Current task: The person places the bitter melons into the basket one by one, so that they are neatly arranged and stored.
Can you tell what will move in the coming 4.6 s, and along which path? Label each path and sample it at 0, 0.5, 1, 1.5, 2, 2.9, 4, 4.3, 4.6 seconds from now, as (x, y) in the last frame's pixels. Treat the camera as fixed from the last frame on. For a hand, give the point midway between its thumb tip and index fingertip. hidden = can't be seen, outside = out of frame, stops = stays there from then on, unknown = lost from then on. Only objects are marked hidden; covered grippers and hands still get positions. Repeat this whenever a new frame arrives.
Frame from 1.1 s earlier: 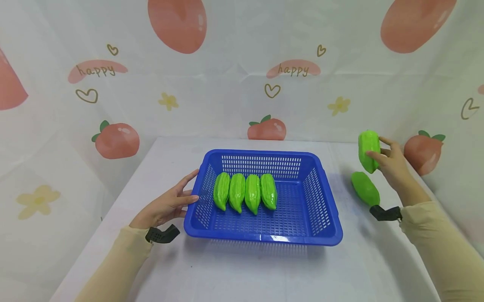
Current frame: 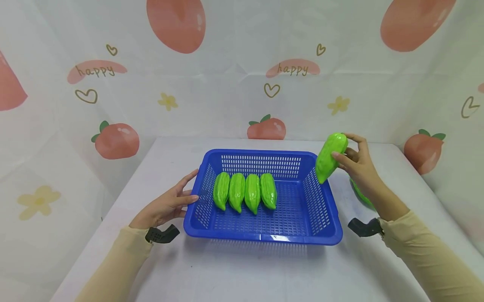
green bitter melon: (331, 157) (310, 166) (293, 178) (286, 185) (286, 188) stops
right hand: (339, 144) (315, 155) (295, 166) (286, 172) (285, 175) (283, 184) stops

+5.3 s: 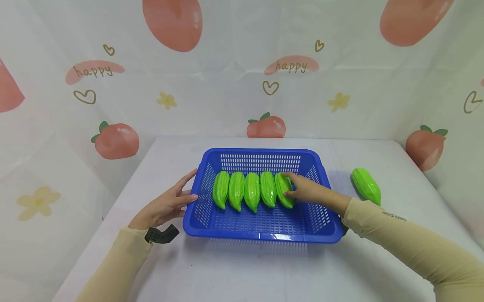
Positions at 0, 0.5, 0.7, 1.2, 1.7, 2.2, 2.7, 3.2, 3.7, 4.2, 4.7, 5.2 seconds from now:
right hand: (281, 185) (281, 185) (281, 185) (281, 185) (282, 179) (281, 174) (283, 178) (306, 167) (341, 150) (363, 152) (369, 164) (365, 174)

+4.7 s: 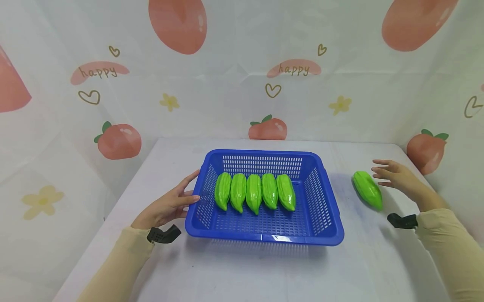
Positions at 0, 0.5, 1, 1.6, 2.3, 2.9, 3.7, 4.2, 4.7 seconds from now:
green bitter melon: (368, 190) (368, 190) (367, 190) (362, 175) (355, 153) (332, 158) (317, 168) (316, 170) (316, 172)
right hand: (371, 167) (367, 177) (365, 179) (366, 164) (365, 142) (341, 146) (320, 158) stops

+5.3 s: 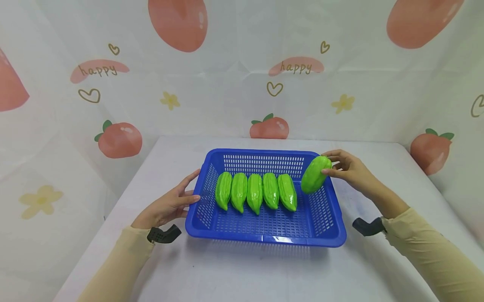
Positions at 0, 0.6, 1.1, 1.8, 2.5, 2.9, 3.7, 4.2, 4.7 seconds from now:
green bitter melon: (315, 174) (311, 181) (309, 184) (307, 185) (306, 188) stops
right hand: (322, 165) (315, 169) (312, 172) (308, 172) (306, 174) (304, 179) (305, 180) (306, 180) (310, 174)

